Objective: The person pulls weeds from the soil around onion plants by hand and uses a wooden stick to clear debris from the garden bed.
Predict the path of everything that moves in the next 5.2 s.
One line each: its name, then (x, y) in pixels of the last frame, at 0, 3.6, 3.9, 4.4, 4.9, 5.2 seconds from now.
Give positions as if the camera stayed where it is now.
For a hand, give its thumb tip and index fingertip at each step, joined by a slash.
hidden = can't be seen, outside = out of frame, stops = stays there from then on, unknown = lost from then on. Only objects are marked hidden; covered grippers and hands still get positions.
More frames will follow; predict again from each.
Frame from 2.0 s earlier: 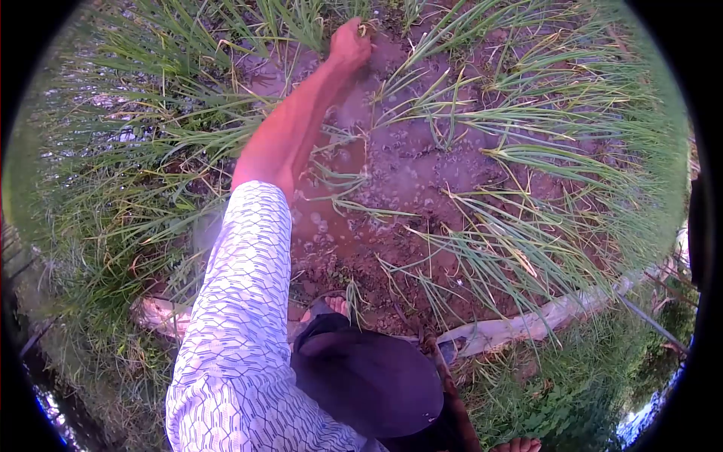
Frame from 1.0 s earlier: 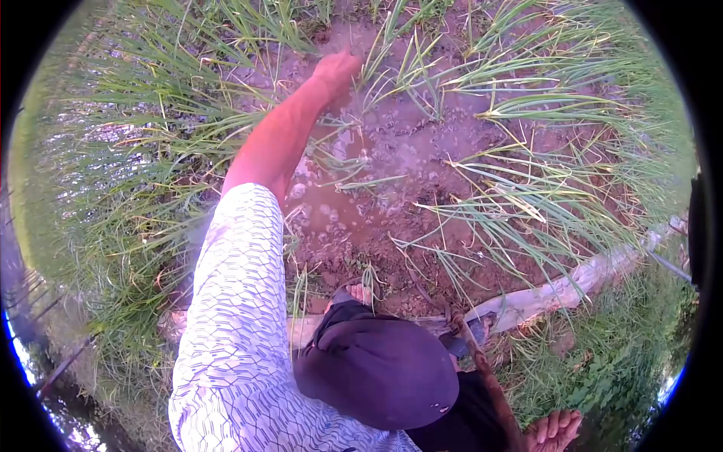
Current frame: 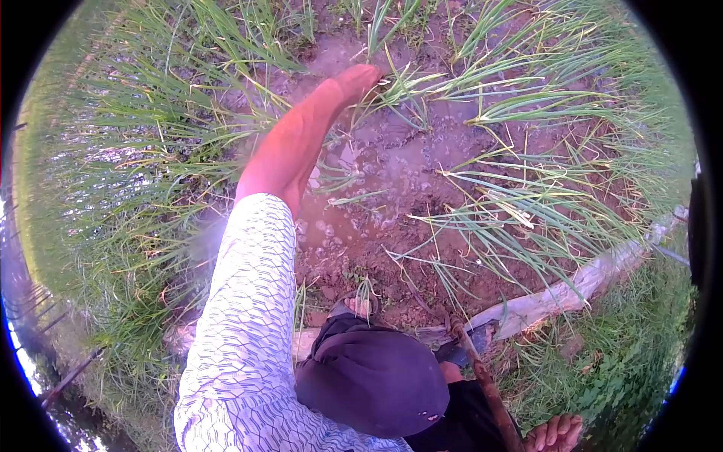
bunch of grassy weeds with muddy roots: hidden (408, 49) (425, 66) (441, 55) (418, 39) (411, 30)
left hand: (380, 87)/(383, 82) (413, 54)/(405, 48) (423, 66)/(423, 59) (443, 55)/(433, 47) (417, 43)/(413, 37) (421, 40)/(408, 36)

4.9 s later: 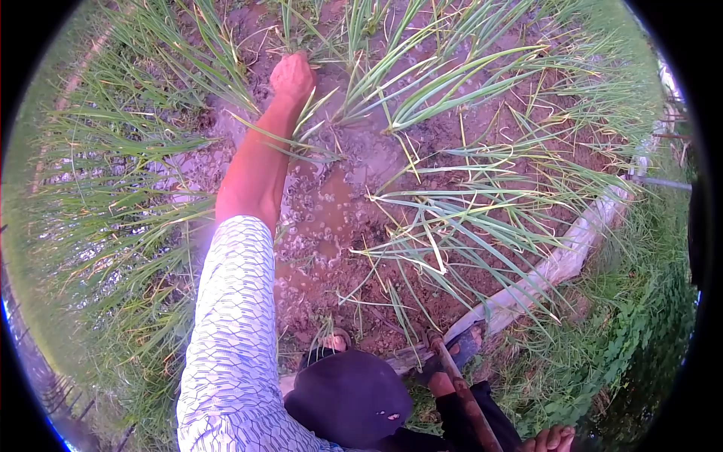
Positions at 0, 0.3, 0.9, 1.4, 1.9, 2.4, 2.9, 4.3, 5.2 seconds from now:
bunch of grassy weeds with muddy roots: (307, 61) (289, 58) (290, 66) (134, 236) hidden hidden hidden hidden hidden
bunch of leafy green weeds: hidden hidden hidden hidden (262, 360) (262, 360) (259, 351) (256, 364) (243, 356)
left hand: (306, 66)/(302, 61) (301, 66)/(290, 66) (306, 77)/(299, 78) (152, 234)/(155, 222) (181, 449)/outside (254, 383)/(250, 376) (265, 360)/(259, 356) (260, 378)/(256, 371) (258, 368)/(247, 357)
right hand: (573, 437)/(559, 437) (575, 437)/(562, 437) (571, 438)/(565, 434) (569, 429)/(561, 421) (563, 430)/(556, 422) (554, 447)/(542, 447) (548, 448)/(535, 451) (561, 437)/(549, 437) (557, 435)/(545, 434)

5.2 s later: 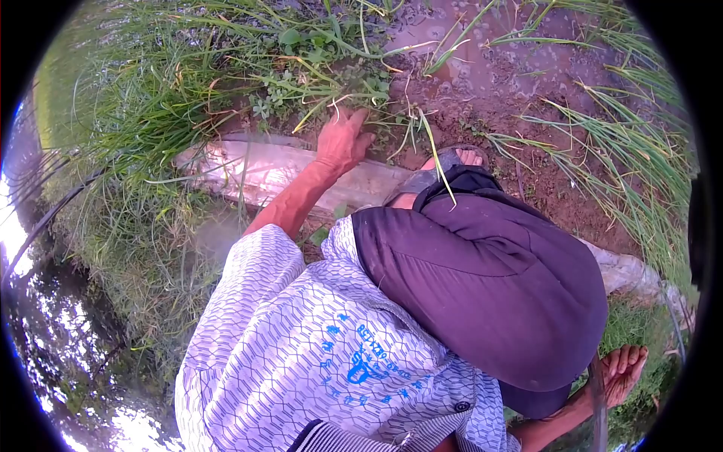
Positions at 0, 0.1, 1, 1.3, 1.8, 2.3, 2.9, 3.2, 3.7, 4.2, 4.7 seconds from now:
bunch of leafy green weeds: (356, 108) (367, 104) (361, 92) (365, 86) (366, 84) (362, 66) (339, 85) (347, 72) (365, 66) (367, 61) (361, 73)
left hand: (366, 132)/(364, 111) (379, 130)/(374, 114) (371, 116)/(368, 99) (380, 103)/(379, 86) (376, 108)/(376, 98) (365, 84)/(358, 75) (349, 92)/(338, 82) (359, 77)/(357, 62) (369, 81)/(361, 74) (384, 74)/(372, 61) (366, 85)/(363, 76)

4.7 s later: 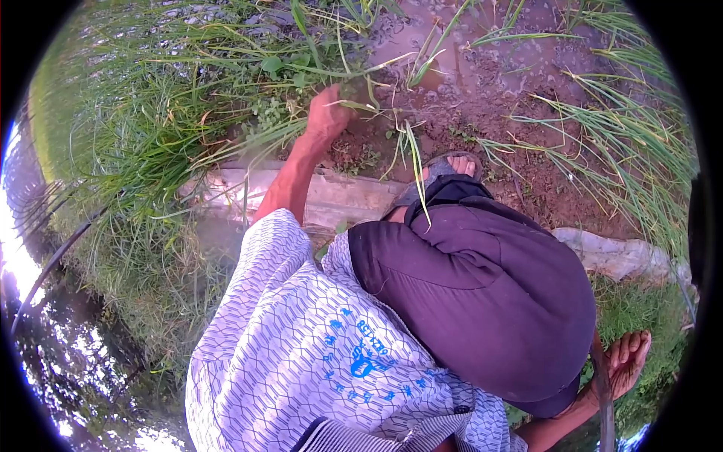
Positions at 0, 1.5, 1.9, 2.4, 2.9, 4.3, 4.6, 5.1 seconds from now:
bunch of leafy green weeds: (347, 92) (337, 92) (336, 72) (328, 73) (339, 57) (326, 63) stops
left hand: (353, 103)/(349, 94) (344, 98)/(347, 91) (352, 84)/(351, 64) (337, 77)/(332, 73) (364, 60)/(358, 48) (337, 69)/(334, 67) (336, 60)/(312, 53) (332, 79)/(326, 69)

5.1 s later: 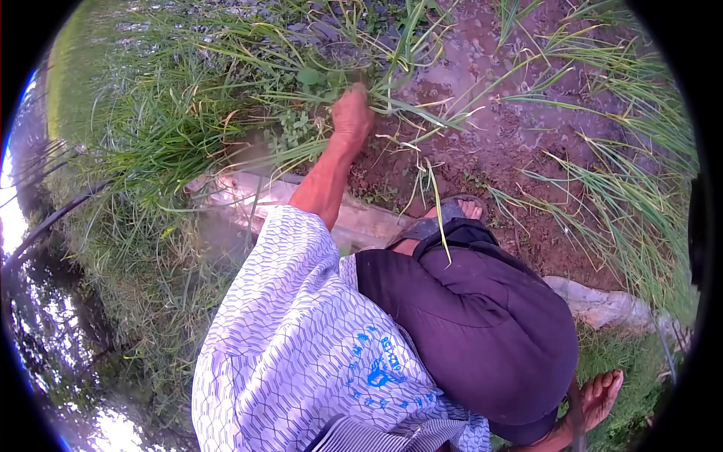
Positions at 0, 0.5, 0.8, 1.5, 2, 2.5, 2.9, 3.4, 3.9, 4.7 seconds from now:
bunch of leafy green weeds: (359, 85) (356, 92) (365, 102) (370, 67) (367, 67) (372, 65) (378, 49) (379, 58) (384, 59) (408, 80)
left hand: (365, 105)/(362, 95) (360, 108)/(360, 100) (380, 117)/(371, 105) (373, 81)/(367, 74) (386, 81)/(378, 70) (385, 73)/(372, 61) (391, 67)/(389, 53) (400, 76)/(381, 62) (393, 66)/(385, 57) (401, 97)/(408, 85)

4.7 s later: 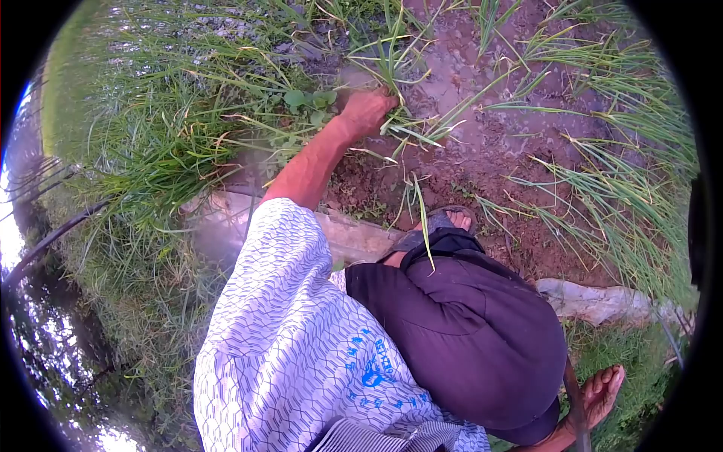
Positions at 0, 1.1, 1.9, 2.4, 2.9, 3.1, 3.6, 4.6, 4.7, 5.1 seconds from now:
bunch of leafy green weeds: (391, 96) (353, 47) (343, 36) (358, 31) (360, 30) (357, 28) (371, 20) (381, 33) (370, 34) (377, 23)
left hand: (385, 113)/(391, 101) (369, 56)/(365, 54) (356, 42)/(351, 45) (362, 44)/(352, 41) (370, 40)/(355, 37) (366, 38)/(355, 35) (377, 37)/(373, 25) (392, 42)/(382, 43) (381, 39)/(376, 37) (382, 36)/(371, 30)

